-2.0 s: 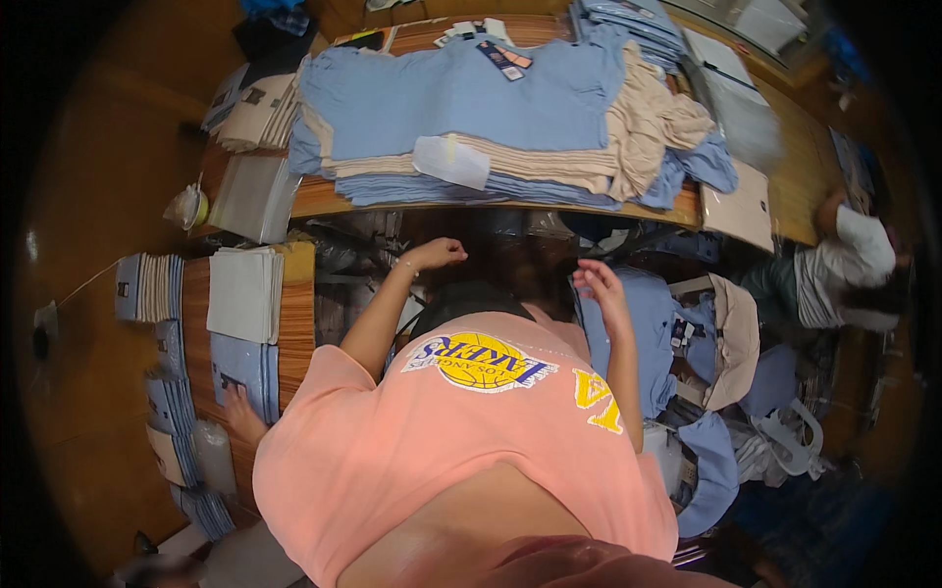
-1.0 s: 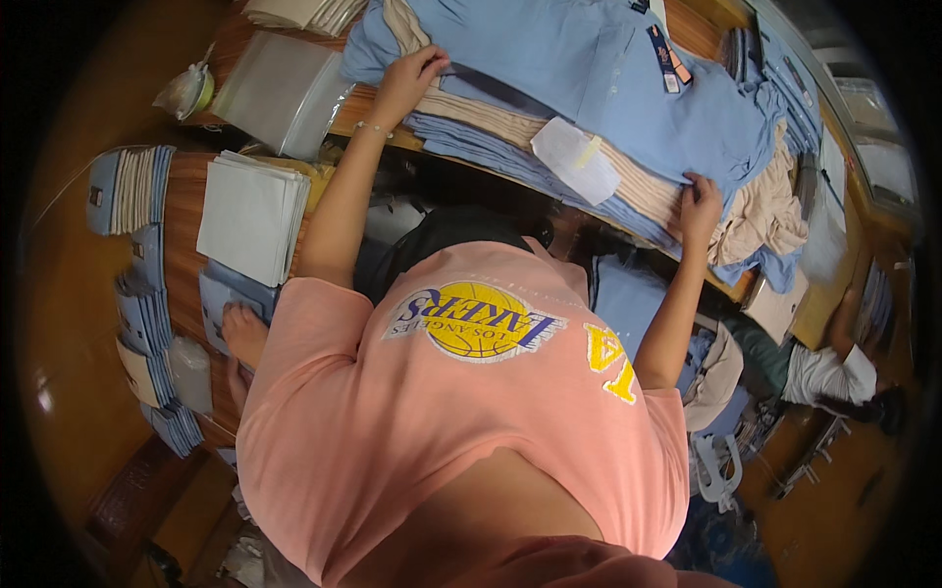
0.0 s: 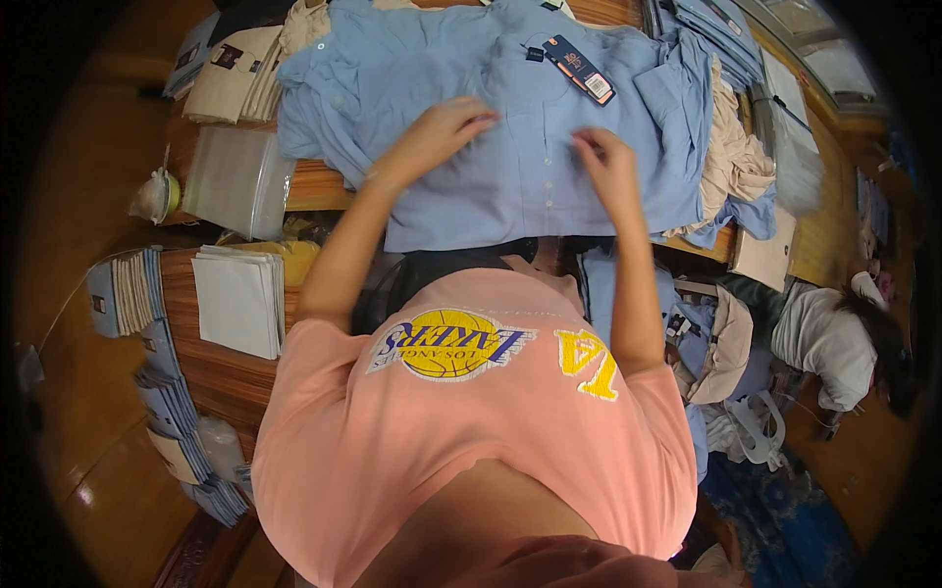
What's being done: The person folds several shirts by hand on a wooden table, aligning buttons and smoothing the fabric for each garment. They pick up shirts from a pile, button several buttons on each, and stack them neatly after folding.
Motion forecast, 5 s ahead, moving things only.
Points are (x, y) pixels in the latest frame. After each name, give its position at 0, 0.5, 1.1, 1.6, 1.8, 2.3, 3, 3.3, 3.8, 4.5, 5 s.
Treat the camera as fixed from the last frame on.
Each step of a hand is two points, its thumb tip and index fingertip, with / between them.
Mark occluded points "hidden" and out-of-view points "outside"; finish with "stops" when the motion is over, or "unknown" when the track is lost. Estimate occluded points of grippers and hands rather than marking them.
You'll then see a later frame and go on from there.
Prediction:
light blue button-up shirt: (515, 140) (541, 132) (645, 95) (574, 117) (573, 124) (579, 140) (582, 146) (582, 145) (582, 142) (581, 139) (542, 108)
left hand: (488, 135)/(490, 120) (546, 105)/(549, 95) outside (525, 173)/(522, 160) (515, 188)/(514, 176) (510, 200)/(512, 185) (517, 199)/(522, 185) (517, 198)/(519, 184) (515, 193)/(518, 179) (513, 190)/(519, 176) (485, 103)/(462, 99)
right hand: (584, 147)/(585, 139) (553, 111)/(551, 108) (711, 57)/(712, 44) (581, 189)/(587, 180) (574, 203)/(580, 191) (578, 219)/(586, 211) (584, 220)/(592, 214) (582, 219)/(590, 211) (579, 217)/(585, 211) (579, 217)/(586, 211) (664, 167)/(670, 168)

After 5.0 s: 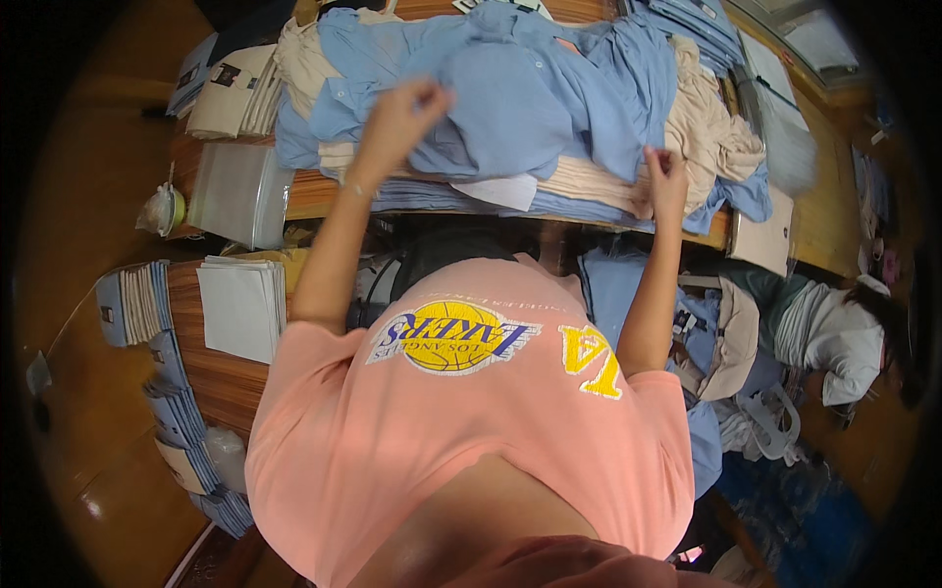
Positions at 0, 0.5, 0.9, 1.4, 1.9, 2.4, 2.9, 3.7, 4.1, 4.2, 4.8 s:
light blue button-up shirt: (515, 103) (510, 85) (515, 92) (537, 35) (509, 90) (516, 118) (524, 126) (533, 115) (535, 120) (537, 121) (545, 135)
left hand: (457, 102)/(437, 101) (352, 64)/(355, 70) (417, 96)/(423, 106) outside (322, 148)/(324, 147) (358, 180)/(350, 163) (509, 92)/(501, 86) (505, 95)/(494, 87) (504, 96)/(488, 81) (505, 95)/(488, 77) (373, 207)/(355, 204)
right hand: (646, 151)/(654, 152) (747, 124)/(740, 118) (736, 124)/(727, 116) (793, 71)/(785, 64) (725, 181)/(723, 175) (668, 192)/(674, 177) (537, 102)/(540, 96) (520, 96)/(523, 92) (518, 96)/(524, 89) (519, 95)/(525, 88) (648, 223)/(658, 220)

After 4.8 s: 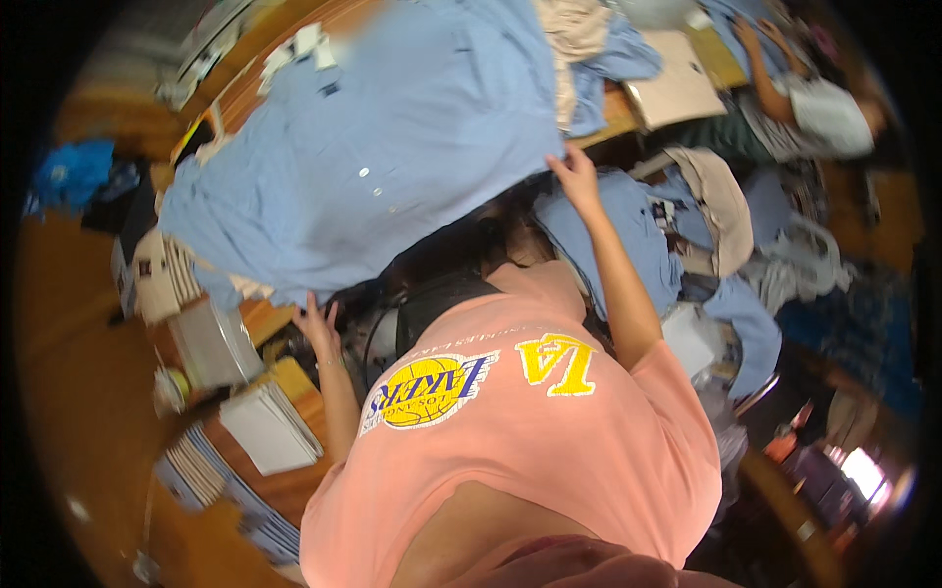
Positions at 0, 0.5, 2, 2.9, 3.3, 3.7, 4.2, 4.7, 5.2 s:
light blue button-up shirt: (375, 159) (469, 160) (770, 362) (752, 327) stops
white paper note: (360, 211) (360, 211) (360, 211) (360, 211) (360, 211) (358, 193) (338, 131) (458, 191) (551, 167)
strip of yellowish tape: hidden hidden hidden hidden hidden (336, 200) (385, 185) (459, 168) (555, 155)
left hand: (310, 296)/(299, 300) (229, 288)/(232, 282) (727, 282)/(731, 285) (471, 186)/(463, 175) (394, 284)/(396, 276) (312, 229)/(304, 214) (353, 181)/(358, 173) (454, 178)/(464, 168) (518, 142)/(514, 108)
right hand: (546, 156)/(556, 145) (626, 136)/(635, 129) (742, 407)/(745, 404) (616, 288)/(611, 280) (504, 205)/(496, 200) (373, 169)/(381, 160) (407, 126)/(402, 121) (459, 185)/(464, 148) (563, 149)/(549, 130)

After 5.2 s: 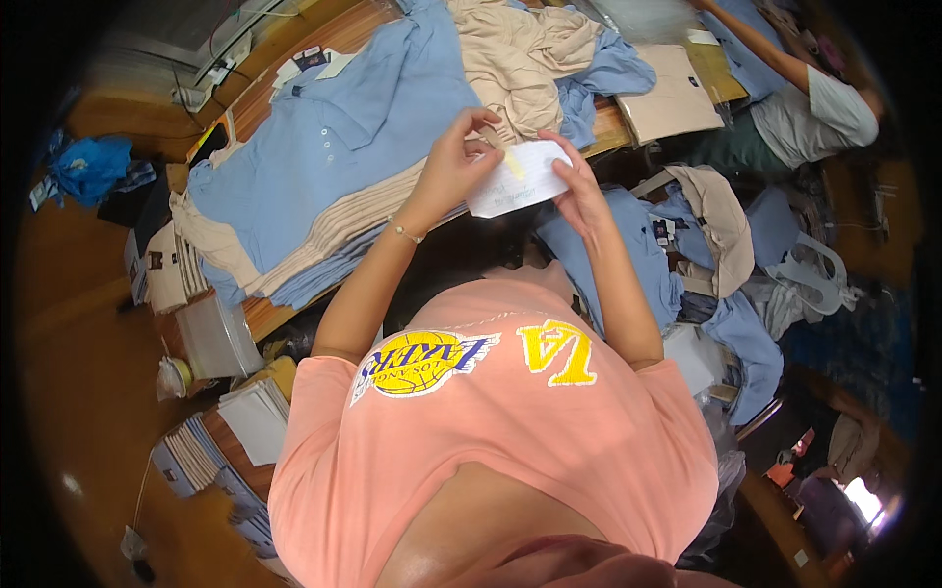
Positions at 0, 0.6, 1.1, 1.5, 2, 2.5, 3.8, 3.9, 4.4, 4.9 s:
white paper note: (520, 178) (483, 147) (460, 164) (465, 168) (466, 174) (470, 171) (462, 183) (463, 185) (461, 194) (464, 193)
strip of yellowish tape: (514, 165) (467, 135) (460, 146) hidden hidden hidden (465, 183) (465, 184) (453, 188) (446, 186)
left hand: (499, 156)/(495, 122) (464, 161)/(463, 151) (456, 171)/(453, 166) (464, 173)/(458, 170) (466, 178)/(462, 172) (460, 174)/(459, 168) (457, 183)/(453, 184) (456, 186)/(452, 187) (440, 188)/(438, 188) (432, 185)/(427, 186)
right hand: (543, 162)/(534, 144) (483, 156)/(481, 147) (472, 172)/(474, 161) (477, 176)/(482, 168) (479, 183)/(484, 173) (475, 179)/(476, 168) (478, 180)/(474, 170) (479, 182)/(474, 173) (482, 185)/(477, 177) (486, 182)/(481, 173)

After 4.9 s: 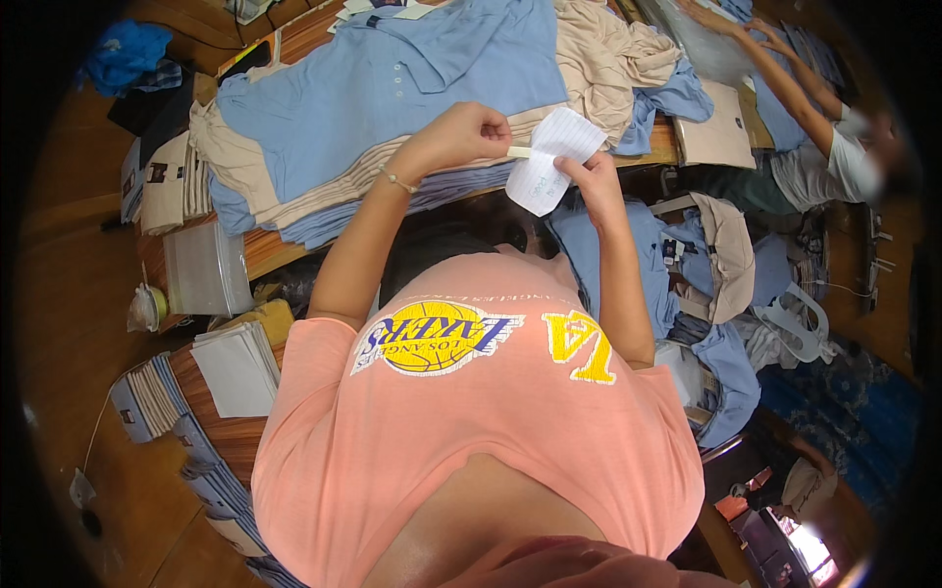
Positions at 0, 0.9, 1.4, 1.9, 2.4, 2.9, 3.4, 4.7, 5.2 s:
white paper note: (553, 160) (580, 141) (430, 116) (194, 292) hidden hidden hidden hidden hidden
strip of yellowish tape: (520, 151) (487, 119) (405, 145) (329, 177) (381, 103) (643, 128) hidden hidden hidden
left hand: (507, 147)/(499, 147) (477, 123)/(478, 123) (413, 142)/(410, 122) (201, 311)/(187, 306) (236, 308)/(237, 309) (244, 313)/(240, 313) (212, 310)/(208, 314) (313, 184)/(309, 169) (274, 197)/(273, 189)
right hand: (557, 160)/(551, 149) (586, 147)/(574, 132) (449, 118)/(441, 104) (337, 178)/(324, 169) (386, 97)/(386, 89) (625, 141)/(629, 122) (662, 177)/(664, 177) (538, 111)/(523, 94) (567, 107)/(562, 100)

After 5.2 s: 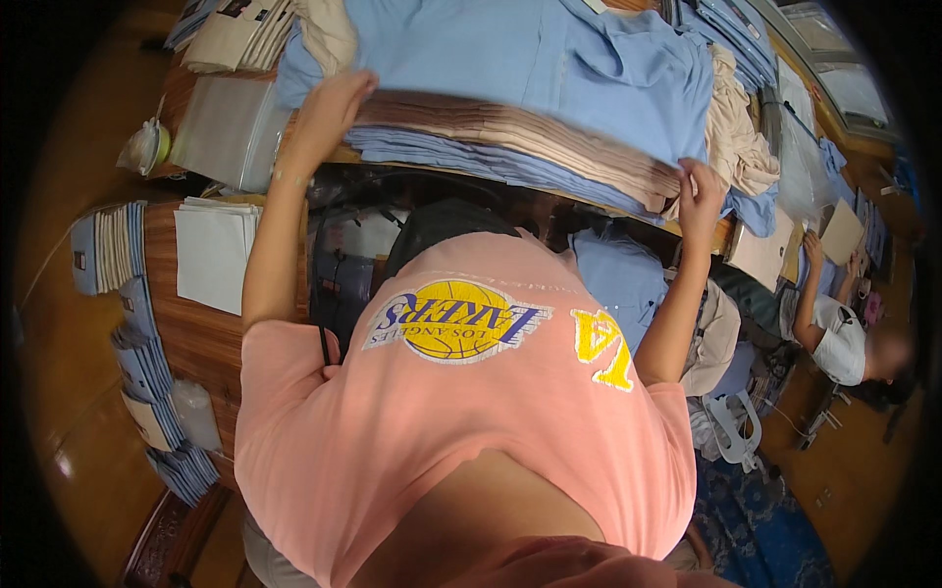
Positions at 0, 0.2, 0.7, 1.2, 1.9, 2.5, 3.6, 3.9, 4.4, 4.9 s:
light blue button-up shirt: (537, 62) (523, 99) (529, 97) (529, 97) (529, 97) (529, 97) (529, 97) (525, 95) (534, 96) (569, 13)
left hand: (367, 89)/(368, 81) (369, 129)/(372, 121) (529, 225)/(530, 218) (511, 237)/(521, 233) (519, 120)/(517, 118) (440, 111)/(445, 89) (445, 79)/(445, 76) (547, 71)/(544, 57) (533, 76)/(544, 72) outside
right hand: (678, 171)/(679, 163) (653, 201)/(652, 192) (608, 358)/(600, 355) (554, 341)/(550, 336) (649, 186)/(653, 171) (621, 131)/(623, 107) (615, 138)/(611, 127) (600, 94)/(597, 78) (537, 117)/(553, 122) outside

